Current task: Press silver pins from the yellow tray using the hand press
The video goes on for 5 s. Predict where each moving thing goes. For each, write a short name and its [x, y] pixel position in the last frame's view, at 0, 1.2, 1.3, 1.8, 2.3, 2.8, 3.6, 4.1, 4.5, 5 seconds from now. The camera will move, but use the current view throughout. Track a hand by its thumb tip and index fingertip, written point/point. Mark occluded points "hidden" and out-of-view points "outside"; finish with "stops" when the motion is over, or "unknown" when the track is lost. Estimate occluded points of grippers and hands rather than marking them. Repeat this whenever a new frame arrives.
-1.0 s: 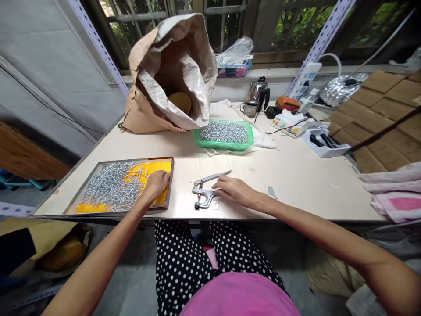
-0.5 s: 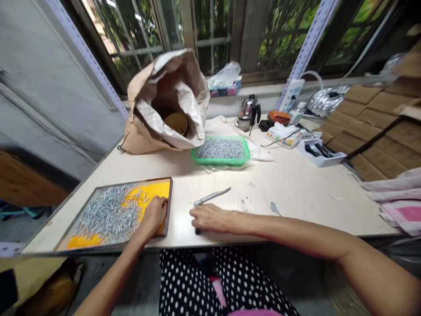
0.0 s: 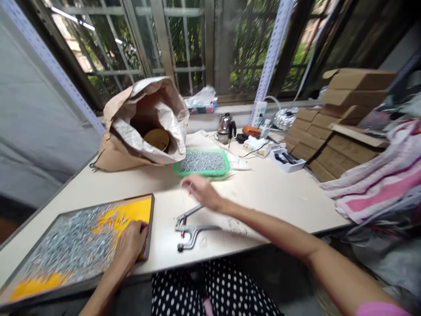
small silver pin: hidden [175, 232] [176, 232] [177, 242] [180, 246] [183, 245] [183, 248] stops
left hand: [146, 225]/[148, 227] [179, 234]/[174, 235] [181, 231]/[176, 233] [184, 242]/[176, 240] [187, 241]/[180, 246] [189, 243]/[179, 251] [191, 248]/[178, 254] [193, 250]/[178, 256] [194, 249]/[181, 255] unknown
right hand: [185, 184]/[182, 185] [204, 228]/[204, 226] [205, 226]/[204, 226] [203, 228]/[204, 229] [203, 229]/[203, 229] [201, 227]/[202, 231] [201, 228]/[201, 230] [201, 230]/[201, 232] stops

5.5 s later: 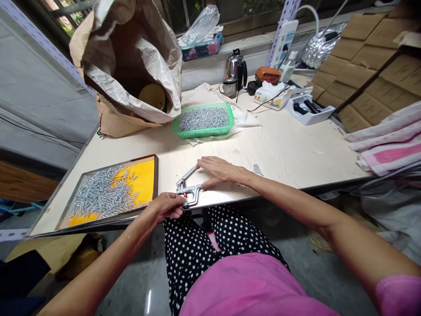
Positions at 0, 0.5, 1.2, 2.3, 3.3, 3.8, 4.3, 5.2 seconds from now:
silver hand press pliers: [193, 188] [194, 188] [197, 184] [197, 177] [193, 179] stops
left hand: [192, 201]/[184, 204] [193, 201]/[184, 204] [199, 192]/[197, 180] [198, 183]/[195, 172] [170, 174]/[172, 180] [136, 170]/[139, 173] [134, 180]/[136, 181] [120, 185]/[119, 188]
right hand: [201, 190]/[197, 170] [203, 190]/[200, 172] [204, 190]/[205, 177] [207, 180]/[201, 160] [202, 178]/[201, 178] [205, 179]/[201, 179] [204, 179]/[200, 180] [115, 188]/[124, 195]

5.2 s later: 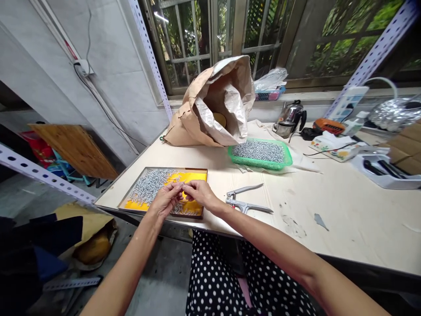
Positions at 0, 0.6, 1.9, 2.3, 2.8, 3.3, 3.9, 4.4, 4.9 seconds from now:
small silver pin: [182, 185] [180, 182] [223, 209] [233, 210] [235, 210] [239, 214] [239, 215] stops
left hand: [186, 185]/[182, 188] [183, 181]/[179, 184] [224, 208]/[222, 210] [237, 207]/[229, 215] [243, 211]/[231, 215] [249, 218]/[232, 220] [251, 218]/[235, 221] [250, 220]/[235, 222] [252, 222]/[235, 221]
right hand: [180, 186]/[184, 195] [177, 182]/[182, 185] [263, 207]/[257, 208] [263, 208]/[257, 209] [263, 208]/[256, 208] [263, 209]/[257, 209] [265, 210]/[257, 210] [258, 216]/[248, 190] [257, 215]/[250, 192]

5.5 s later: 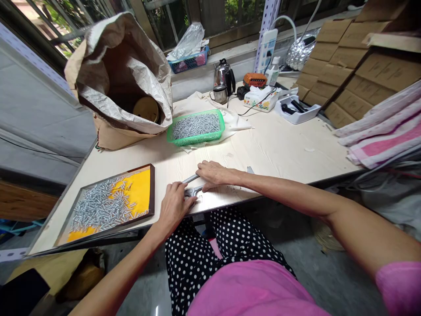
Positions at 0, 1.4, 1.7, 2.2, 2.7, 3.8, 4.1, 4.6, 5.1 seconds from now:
silver hand press pliers: [192, 188] [188, 196] [188, 195] [186, 188] stops
small silver pin: hidden [182, 206] [182, 206] [181, 171] [179, 131] hidden hidden hidden hidden
small silver pin: hidden hidden hidden hidden hidden hidden [173, 194] [180, 197] [180, 200]
left hand: [193, 196]/[188, 185] [178, 201]/[176, 209] [184, 203]/[178, 211] [177, 196]/[170, 207] [179, 129]/[177, 127] [134, 186]/[138, 188] [172, 193]/[174, 196] [180, 194]/[180, 200] [184, 196]/[180, 205]
right hand: [202, 190]/[201, 177] [204, 201]/[196, 189] [203, 192]/[198, 189] [202, 184]/[200, 186] [203, 186]/[199, 186] [199, 189]/[197, 187] [201, 187]/[199, 187] stops

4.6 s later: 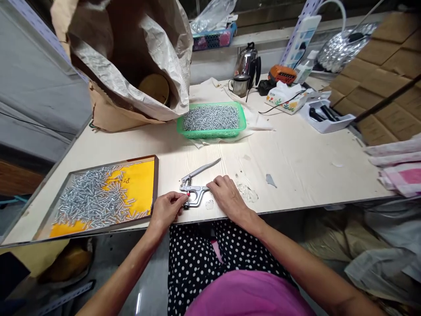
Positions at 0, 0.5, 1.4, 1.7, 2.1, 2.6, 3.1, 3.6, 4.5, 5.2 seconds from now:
silver hand press pliers: [198, 189] [198, 189] [197, 191] [197, 192] [198, 191] [206, 189] [206, 190] [195, 194] [193, 198] [193, 198]
small silver pin: [187, 197] [187, 201] [187, 204] [188, 205] [188, 205] hidden hidden hidden [197, 119] hidden
left hand: [190, 195]/[186, 201] [193, 198]/[186, 206] [196, 201]/[185, 209] [197, 201]/[185, 210] [188, 201]/[182, 210] [208, 193]/[207, 188] [210, 193]/[209, 196] [193, 188]/[188, 171] [120, 173]/[127, 173] [110, 185]/[103, 178]
right hand: [212, 188]/[209, 190] [212, 189]/[209, 191] [211, 197]/[202, 167] [209, 194]/[208, 176] [212, 194]/[212, 178] [206, 197]/[211, 185] [206, 197]/[212, 191] [206, 194]/[197, 180] [196, 122]/[195, 120] [185, 173]/[177, 162]

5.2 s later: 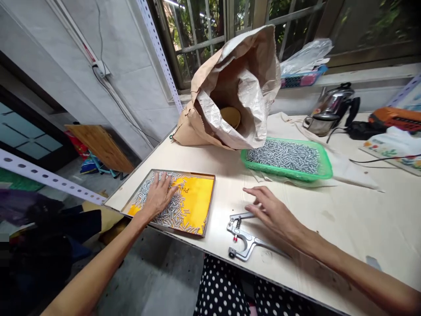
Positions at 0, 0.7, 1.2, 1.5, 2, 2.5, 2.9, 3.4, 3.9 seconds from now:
small silver pin: hidden hidden hidden hidden hidden hidden [227, 220] [239, 244] [237, 243]
left hand: [176, 187]/[172, 179] [198, 199]/[195, 184] [204, 193]/[204, 194] [208, 195]/[209, 196] [208, 192]/[207, 195] [205, 190]/[207, 193] [226, 223]/[224, 219] [250, 250]/[235, 243] [246, 247]/[236, 246]
right hand: [249, 205]/[242, 189] [218, 235]/[213, 205] [273, 243]/[268, 215] [290, 253]/[286, 229] [287, 258]/[277, 242] [284, 257]/[274, 243] [264, 247]/[263, 234] [262, 237]/[264, 239] [261, 235]/[262, 238]

